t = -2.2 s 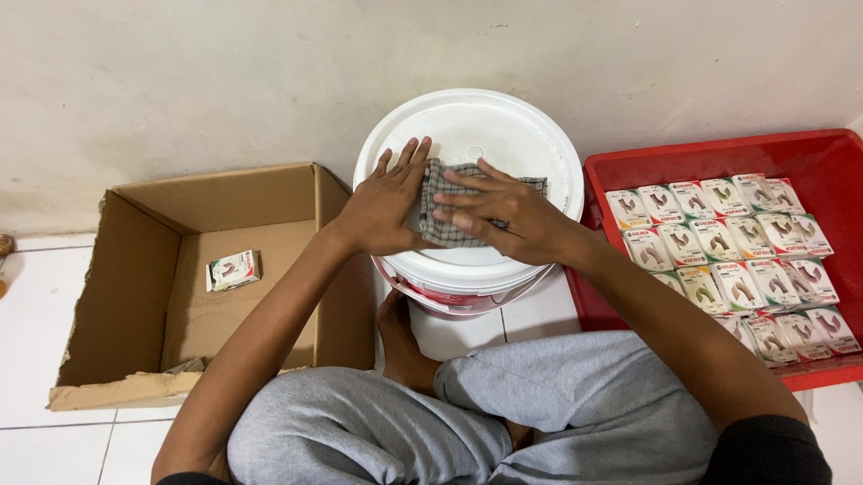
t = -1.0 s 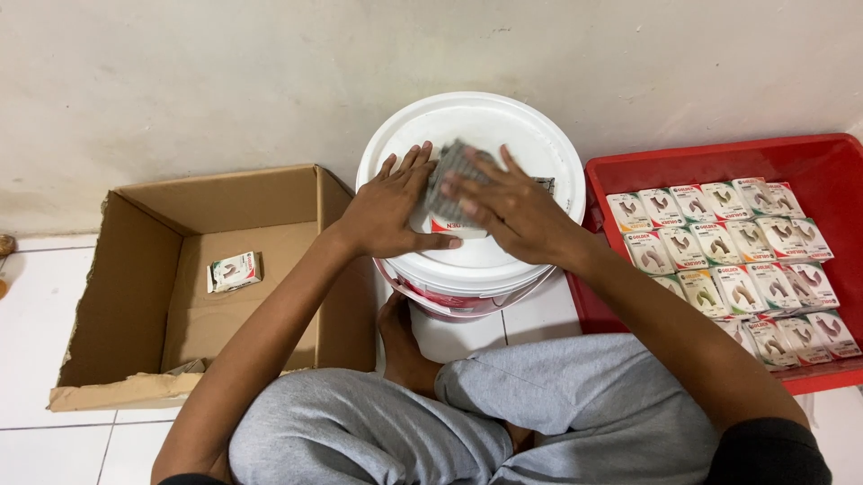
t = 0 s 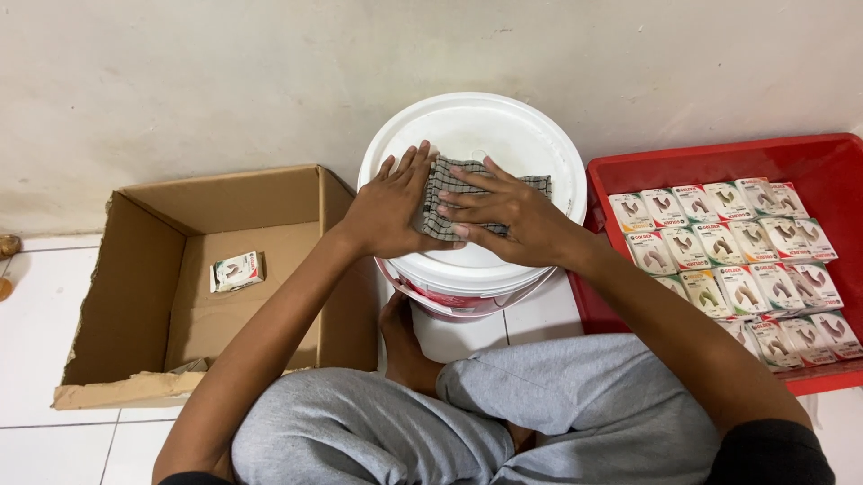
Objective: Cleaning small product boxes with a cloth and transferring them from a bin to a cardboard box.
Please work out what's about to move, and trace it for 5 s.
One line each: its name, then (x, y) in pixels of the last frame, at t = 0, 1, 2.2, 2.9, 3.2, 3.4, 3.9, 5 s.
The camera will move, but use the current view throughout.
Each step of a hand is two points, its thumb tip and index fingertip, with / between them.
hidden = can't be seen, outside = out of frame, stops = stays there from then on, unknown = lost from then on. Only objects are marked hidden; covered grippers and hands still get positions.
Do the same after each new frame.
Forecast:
gray checkered cloth: (469, 198) (472, 188) (476, 177) (474, 187) (472, 180) (472, 184) (473, 172) (475, 168)
right hand: (458, 228)/(444, 214) (462, 225)/(449, 210) (470, 201)/(456, 179) (461, 220)/(446, 204) (468, 205)/(454, 184) (469, 216)/(448, 206) (469, 202)/(453, 188) (476, 191)/(464, 168)

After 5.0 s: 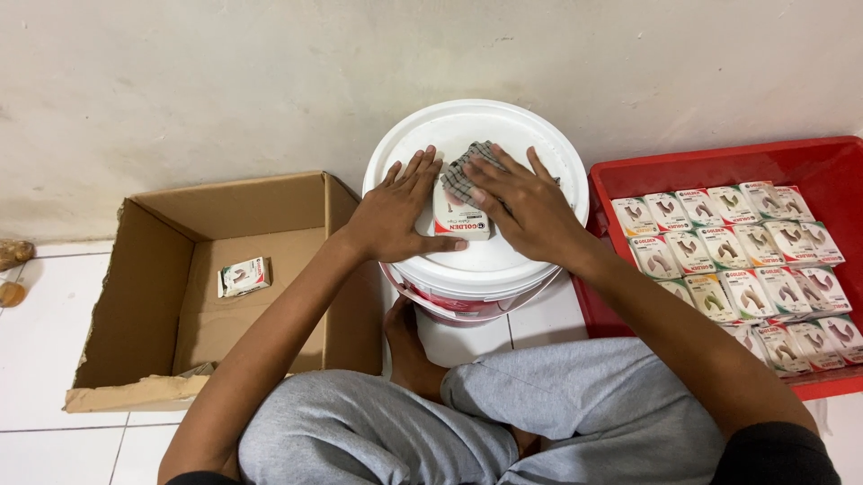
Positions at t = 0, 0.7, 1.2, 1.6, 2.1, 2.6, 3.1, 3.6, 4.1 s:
gray checkered cloth: (476, 172) (474, 196) (474, 200) (474, 187) (478, 198) stops
right hand: (476, 196)/(465, 173) (460, 226)/(447, 211) (460, 231)/(446, 216) (463, 215)/(448, 192) (463, 233)/(448, 213) (463, 232)/(445, 216) (476, 216)/(459, 199) (468, 224)/(455, 204) (468, 228)/(458, 211)

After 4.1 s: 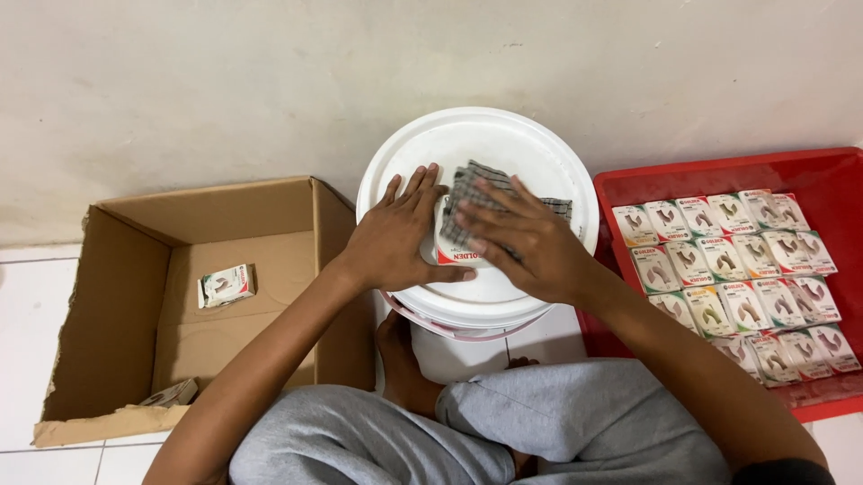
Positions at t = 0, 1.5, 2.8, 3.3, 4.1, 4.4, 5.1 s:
gray checkered cloth: (487, 205) (472, 198) (471, 214) (468, 205) (473, 219) (475, 199) (479, 221)
right hand: (474, 242)/(463, 223) (471, 261)/(451, 238) (476, 262)/(454, 244) (474, 263)/(454, 242) (473, 263)/(452, 242) (475, 244)/(458, 214) (472, 267)/(453, 248)

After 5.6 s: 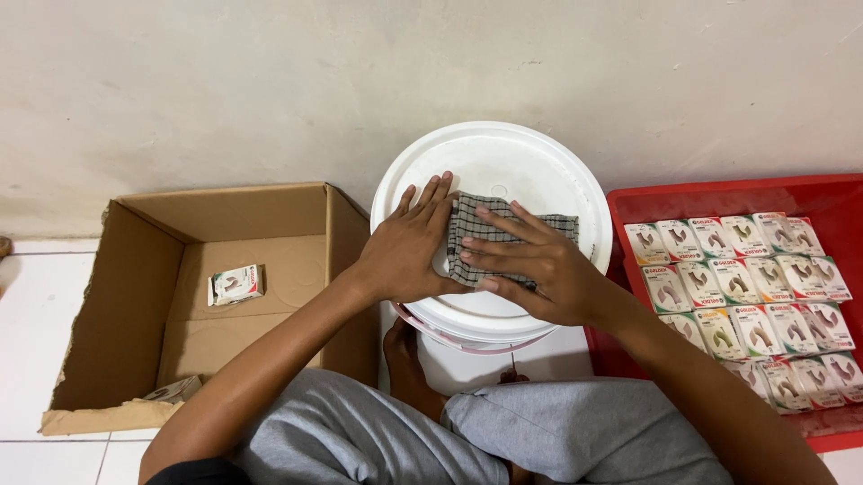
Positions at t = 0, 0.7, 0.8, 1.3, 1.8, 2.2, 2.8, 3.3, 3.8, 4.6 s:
gray checkered cloth: (498, 238) (500, 214) (495, 231) (524, 191) outside stops
small white Golden product box: hidden (467, 253) (457, 265) (476, 240) (474, 234) (478, 234) (469, 213) (430, 136) (402, 108) (399, 119)
left hand: (472, 289)/(456, 197) (477, 287)/(455, 198) (476, 288)/(456, 198) (479, 291)/(451, 197) (477, 284)/(441, 201) (475, 281)/(442, 187) (464, 267)/(437, 165) (437, 183)/(395, 99) (416, 147)/(379, 85) (408, 150)/(369, 108)
right hand: (484, 282)/(464, 259) (489, 253)/(473, 222) (485, 266)/(469, 242) (510, 223)/(510, 188) (484, 281)/(499, 205) (497, 276)/(507, 188) (493, 263)/(508, 179) (457, 184)/(463, 107) (416, 144)/(427, 85) (431, 152)/(426, 99)

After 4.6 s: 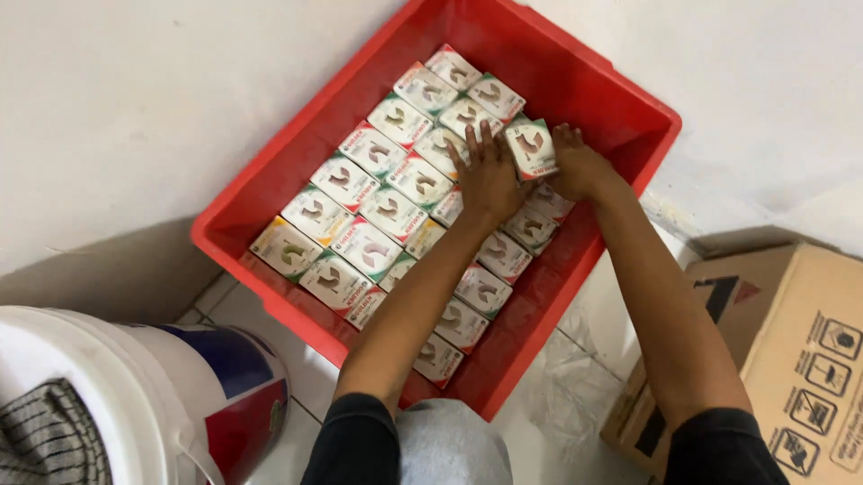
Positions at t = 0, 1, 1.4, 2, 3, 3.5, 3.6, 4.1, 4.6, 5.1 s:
small white Golden product box: (531, 148) (506, 158) (498, 175) (504, 187) hidden hidden hidden hidden hidden hidden
left hand: (538, 181)/(498, 138) (513, 191)/(503, 169) (502, 207)/(490, 174) (502, 227)/(483, 157) (368, 316)/(342, 248) (377, 309)/(365, 241) (370, 316)/(362, 244) (314, 320)/(322, 276) (344, 325)/(342, 291) (354, 358)/(357, 326)
right hand: (554, 184)/(552, 131) (533, 186)/(517, 145) (515, 198)/(511, 143) (493, 197)/(504, 149) (382, 322)/(369, 256) (406, 301)/(402, 260) (398, 297)/(391, 257) (346, 324)/(335, 286) (380, 325)/(368, 290) (393, 334)/(376, 300)

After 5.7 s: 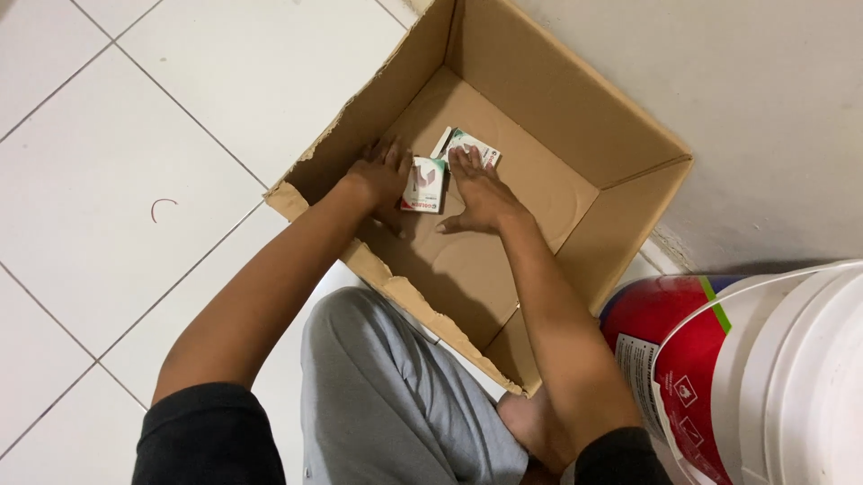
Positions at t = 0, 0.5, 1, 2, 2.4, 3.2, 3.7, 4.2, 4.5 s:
gray checkered cloth: hidden hidden hidden (743, 277) (741, 300) (783, 350) outside outside outside
small white Golden product box: (423, 185) (436, 197) (473, 201) (630, 278) (628, 292) (648, 306) hidden hidden hidden
left hand: (408, 237)/(410, 154) (422, 237)/(417, 166) (456, 235)/(445, 171) (616, 316)/(599, 236) (625, 350)/(620, 242) (665, 358)/(663, 235) (705, 362)/(719, 231) (718, 370)/(747, 236) (733, 376)/(761, 238)
right hand: (442, 228)/(454, 151) (440, 225)/(461, 172) (474, 241)/(505, 177) (674, 355)/(688, 266) (708, 278)/(699, 249) (694, 316)/(684, 278) (778, 370)/(726, 319) (806, 385)/(742, 327) (809, 375)/(755, 320)

